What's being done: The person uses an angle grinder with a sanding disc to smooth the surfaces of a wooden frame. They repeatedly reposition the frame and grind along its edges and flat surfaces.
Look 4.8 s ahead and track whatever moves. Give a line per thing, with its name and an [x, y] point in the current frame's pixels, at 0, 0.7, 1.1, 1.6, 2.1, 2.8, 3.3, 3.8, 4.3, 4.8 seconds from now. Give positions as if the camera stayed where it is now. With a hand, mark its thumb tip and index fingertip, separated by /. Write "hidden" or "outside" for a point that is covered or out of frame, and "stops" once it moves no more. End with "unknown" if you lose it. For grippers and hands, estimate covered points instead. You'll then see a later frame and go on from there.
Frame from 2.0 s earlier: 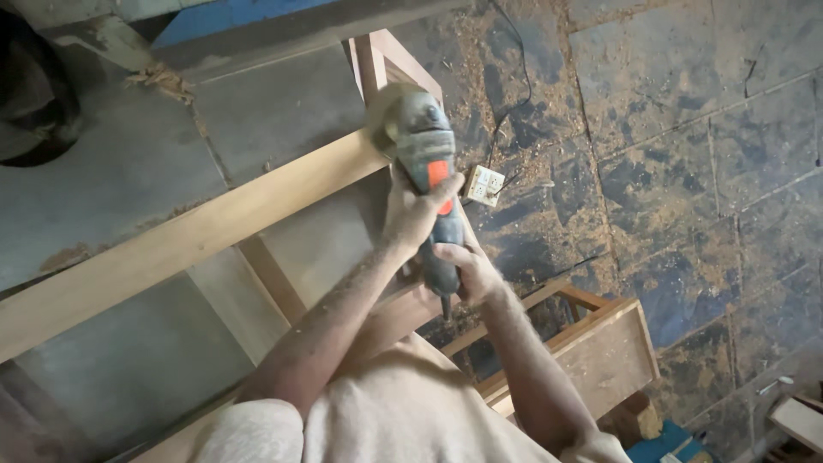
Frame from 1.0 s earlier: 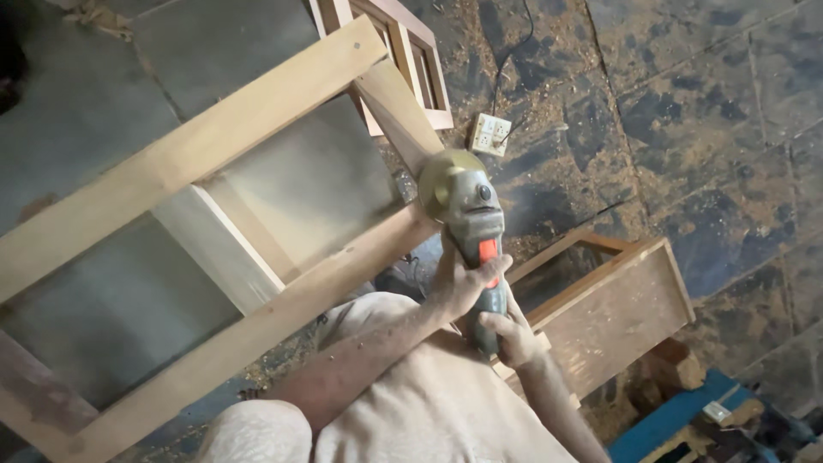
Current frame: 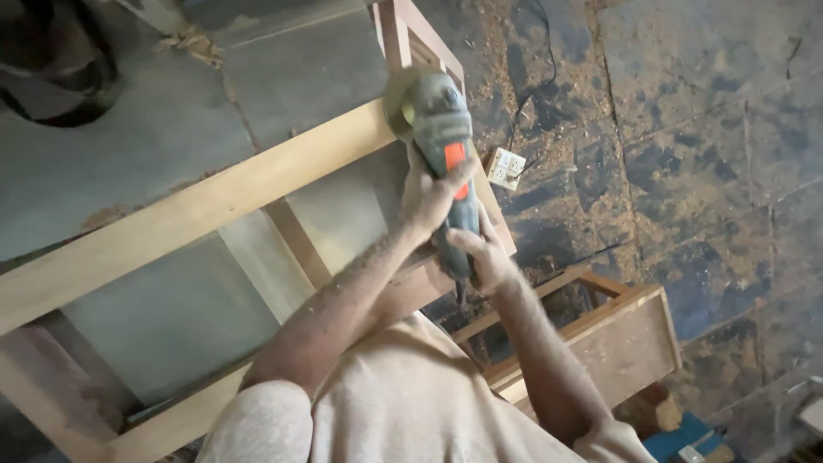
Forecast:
angle grinder with sanding disc: [445, 152] [469, 273] [427, 291] [345, 296] [185, 353] [300, 295] [469, 243] [516, 294] [521, 300] [526, 305]
wooden frame with central crossbar: [267, 266] [267, 266] [267, 266] [267, 266] [267, 266] [267, 266] [267, 266] [267, 266] [37, 248] [49, 205]
left hand: [473, 162]/[439, 132] [499, 304]/[464, 258] [451, 319]/[415, 276] [366, 321]/[335, 287] [202, 351]/[177, 331] [324, 303]/[298, 279] [491, 262]/[469, 219] [309, 271]/[286, 223] [93, 237]/[115, 174] [29, 217]/[42, 137]
right hand: [455, 235]/[456, 200] [475, 361]/[478, 304] [440, 372]/[438, 318] [376, 376]/[371, 322] [250, 413]/[240, 344] [338, 373]/[340, 311] [463, 316]/[466, 270] [502, 342]/[492, 309] [500, 342]/[492, 310] [501, 347]/[501, 308]

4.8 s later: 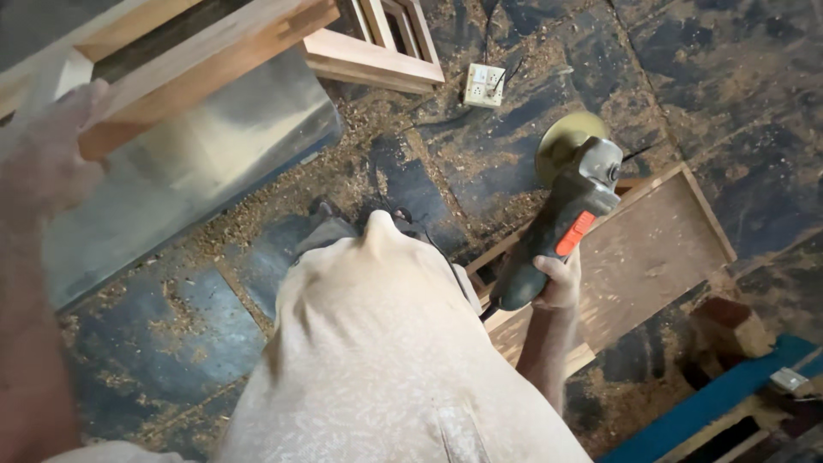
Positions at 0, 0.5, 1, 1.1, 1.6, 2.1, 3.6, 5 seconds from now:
angle grinder with sanding disc: [566, 213] [561, 220] [557, 214] [562, 211] [580, 195] [609, 198] [602, 174] [350, 154]
wooden frame with central crossbar: [54, 84] [62, 73] [61, 74] [57, 83] [27, 96] [63, 71] [41, 74] [196, 134]
left hand: [105, 159]/[97, 86] [100, 157]/[100, 91] [101, 155]/[115, 106] [104, 154]/[118, 108] [179, 120]/[99, 107] [165, 126]/[116, 100] [196, 78]/[98, 62] [370, 153]/[351, 145]
right hand: [539, 261]/[539, 224] [534, 269]/[540, 227] [531, 266]/[532, 225] [536, 266]/[537, 227] [563, 247]/[556, 212] [591, 253]/[585, 216] [586, 233]/[575, 195] [377, 208]/[362, 171]

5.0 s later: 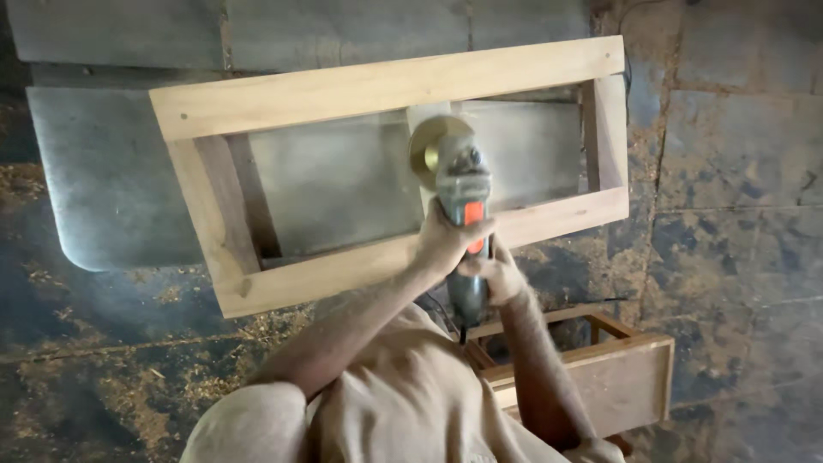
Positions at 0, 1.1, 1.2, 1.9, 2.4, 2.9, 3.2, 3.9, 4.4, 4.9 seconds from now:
angle grinder with sanding disc: [463, 208] [472, 230] [473, 233] [472, 265] [466, 229] [471, 214] [469, 242] [464, 279] [442, 162] [442, 270]
left hand: [491, 223]/[461, 198] [499, 246]/[468, 223] [499, 251]/[468, 226] [499, 283]/[470, 253] [493, 246]/[467, 222] [498, 228]/[470, 207] [497, 258]/[472, 235] [489, 298]/[464, 265] [470, 176]/[440, 152] [470, 289]/[444, 260]
right hand: [468, 268]/[457, 223] [479, 293]/[480, 249] [481, 297]/[482, 251] [479, 329]/[481, 284] [471, 291]/[477, 248] [476, 277]/[484, 232] [475, 307]/[483, 262] [465, 340]/[472, 296] [448, 230]/[458, 189] [450, 338]/[461, 290]

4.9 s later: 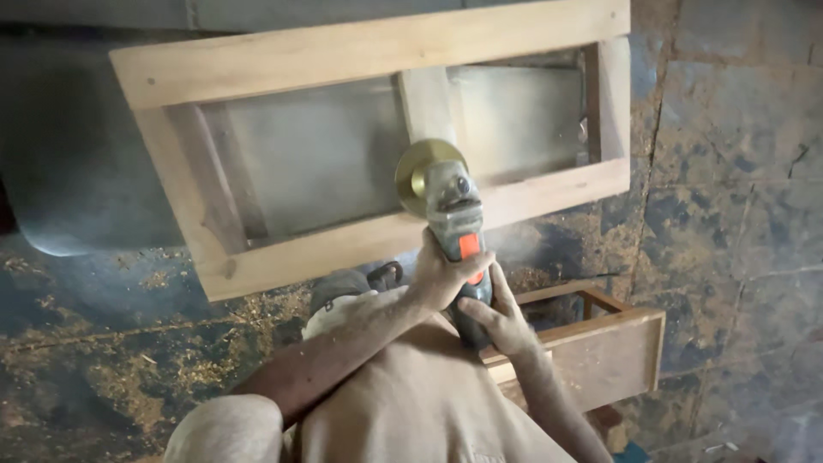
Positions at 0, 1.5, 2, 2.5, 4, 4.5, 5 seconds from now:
angle grinder with sanding disc: [457, 235] [556, 387] [554, 347] [424, 242] [454, 253] [458, 298] [469, 270]
wooden frame with central crossbar: [431, 135] hidden [447, 219] [436, 209] stops
right hand: [465, 303]/[475, 255] [527, 424]/[529, 401] [515, 396]/[524, 367] [426, 320]/[433, 269] [456, 331]/[463, 281] [457, 375]/[463, 330] [474, 342]/[480, 296]

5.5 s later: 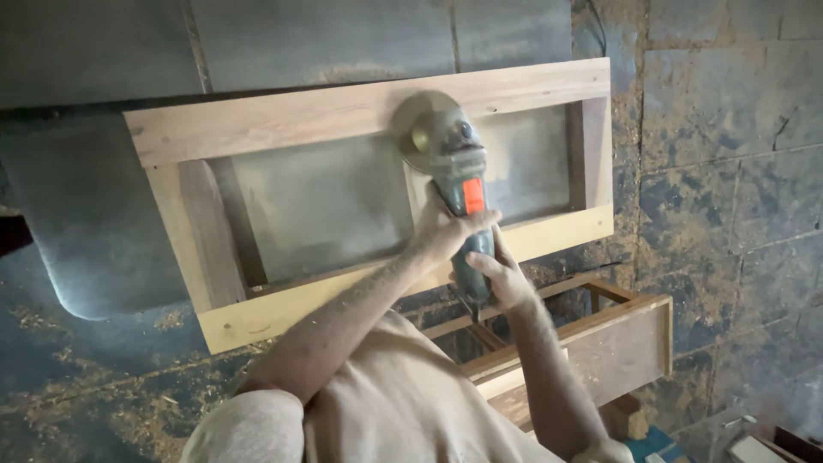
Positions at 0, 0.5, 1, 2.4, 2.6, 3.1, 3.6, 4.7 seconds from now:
angle grinder with sanding disc: [462, 184] [458, 249] [460, 305] [536, 357] [540, 358] [544, 354] [555, 334] [519, 294]
wooden frame with central crossbar: [431, 177] [431, 177] [431, 177] [352, 101] [353, 108] [420, 132] [388, 141] [413, 166]
left hand: [493, 214]/[457, 183] [489, 280]/[452, 243] [491, 344]/[459, 299] [297, 119]/[309, 92] [295, 132]/[304, 107] [285, 162]/[297, 136] [224, 187]/[227, 163] [347, 280]/[333, 247]
right hand: [470, 259]/[473, 217] [469, 321]/[467, 278] [469, 378]/[469, 334] [506, 410]/[511, 383] [508, 412]/[513, 384] [512, 407]/[515, 377] [527, 393]/[522, 360] [503, 368]/[506, 327]

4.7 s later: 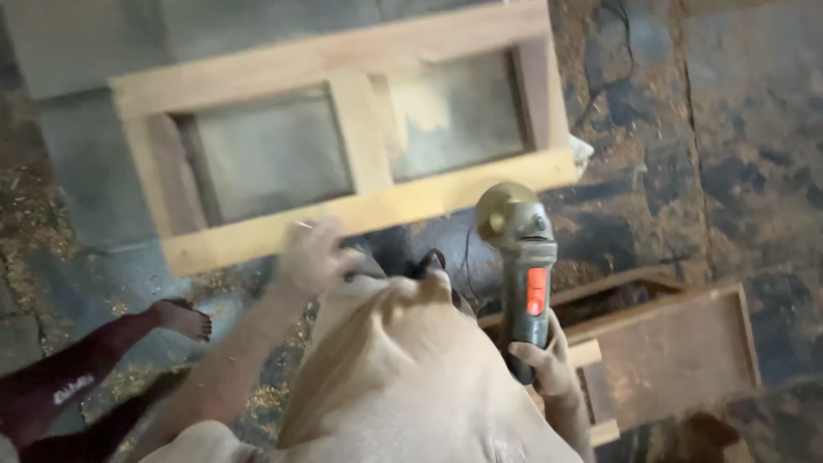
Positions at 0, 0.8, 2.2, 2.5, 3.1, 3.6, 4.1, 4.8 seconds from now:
angle grinder with sanding disc: [527, 270] [420, 175] [452, 244] [452, 264] [461, 289] [431, 179] [427, 250] [463, 328]
left hand: [355, 261]/[342, 231] [451, 193]/[422, 171] [479, 263]/[456, 238] [479, 290]/[455, 255] [484, 318]/[464, 275] [457, 199]/[436, 176] [452, 273]/[428, 241] [481, 369]/[456, 316]
right hand: [512, 345]/[517, 306] [431, 251]/[441, 213] [457, 322]/[471, 280] [456, 347]/[470, 302] [459, 372]/[473, 330] [436, 257]/[450, 222] [436, 334]/[451, 287] [460, 415]/[475, 368]

